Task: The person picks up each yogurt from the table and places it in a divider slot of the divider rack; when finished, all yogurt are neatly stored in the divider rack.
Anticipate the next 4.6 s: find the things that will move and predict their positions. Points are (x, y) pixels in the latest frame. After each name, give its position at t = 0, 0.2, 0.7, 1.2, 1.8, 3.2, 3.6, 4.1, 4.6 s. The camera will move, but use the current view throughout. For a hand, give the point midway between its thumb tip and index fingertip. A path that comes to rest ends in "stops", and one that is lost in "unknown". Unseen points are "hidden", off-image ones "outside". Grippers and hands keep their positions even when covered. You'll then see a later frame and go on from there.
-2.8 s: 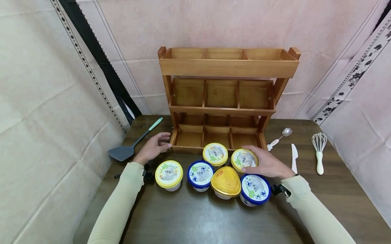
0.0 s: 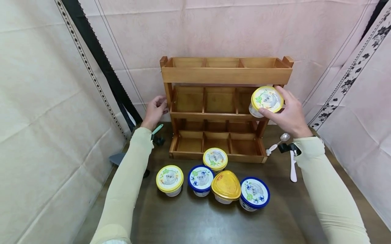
round yogurt cup with yellow-rimmed lid: (266, 102) (266, 100) (262, 99) (257, 101) stops
round yogurt cup with blue-rimmed lid: (255, 194) (255, 194) (255, 194) (255, 194) (255, 194) (255, 194) (254, 193) (256, 188) (255, 166)
right hand: (266, 98) (266, 96) (261, 96) (257, 98) (260, 100) (248, 176) (251, 192) (252, 186) (253, 166)

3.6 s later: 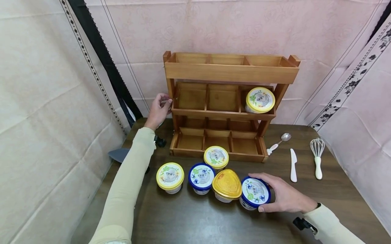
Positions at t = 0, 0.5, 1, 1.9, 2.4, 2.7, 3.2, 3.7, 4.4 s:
round yogurt cup with blue-rimmed lid: (255, 192) (257, 187) (257, 166) (249, 125) (241, 109) (236, 100) (227, 97) stops
right hand: (253, 192) (253, 186) (255, 165) (248, 125) (240, 109) (237, 99) (226, 97) (224, 97) (231, 97)

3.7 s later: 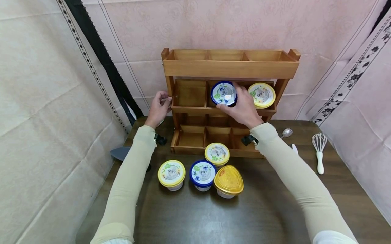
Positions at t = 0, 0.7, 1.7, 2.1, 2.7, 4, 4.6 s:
yogurt cup with triangular golden lid: (229, 181) (229, 181) (229, 181) (228, 181) (228, 182) (224, 144) (215, 118)
right hand: (224, 93) (230, 94) (228, 158) (226, 178) (226, 183) (225, 145) (214, 120)

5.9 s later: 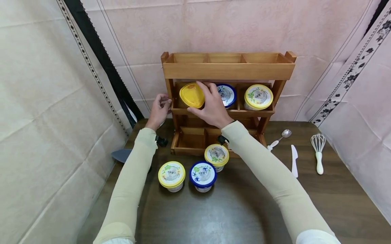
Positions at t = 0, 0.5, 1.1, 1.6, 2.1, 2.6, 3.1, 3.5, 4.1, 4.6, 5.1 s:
round yogurt cup with yellow-rimmed lid: (216, 157) (216, 157) (216, 157) (216, 157) (216, 157) (215, 154) (217, 155) (222, 151) (247, 135) (253, 135) (251, 139)
right hand: (191, 96) (188, 95) (192, 100) (207, 126) (217, 150) (215, 156) (216, 156) (223, 151) (248, 136) (254, 134) (252, 138)

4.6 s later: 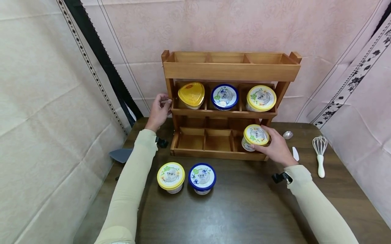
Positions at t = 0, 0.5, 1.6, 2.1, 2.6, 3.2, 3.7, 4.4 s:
round yogurt cup with blue-rimmed lid: (202, 178) (202, 178) (202, 178) (202, 178) (202, 178) (202, 178) (203, 180) (210, 164)
right hand: (255, 135) (253, 140) (253, 137) (238, 141) (219, 155) (206, 170) (203, 177) (211, 161)

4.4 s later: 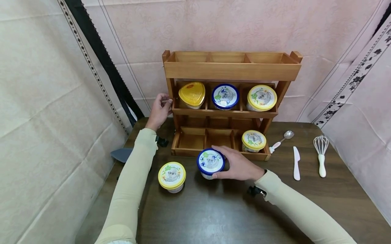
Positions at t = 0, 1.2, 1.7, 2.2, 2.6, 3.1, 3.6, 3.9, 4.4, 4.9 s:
round yogurt cup with blue-rimmed lid: (211, 163) (222, 136) (220, 136) (220, 139) stops
right hand: (211, 161) (222, 134) (221, 134) (220, 139) (220, 139) (223, 136) (217, 139) (208, 144) (189, 156) (176, 170)

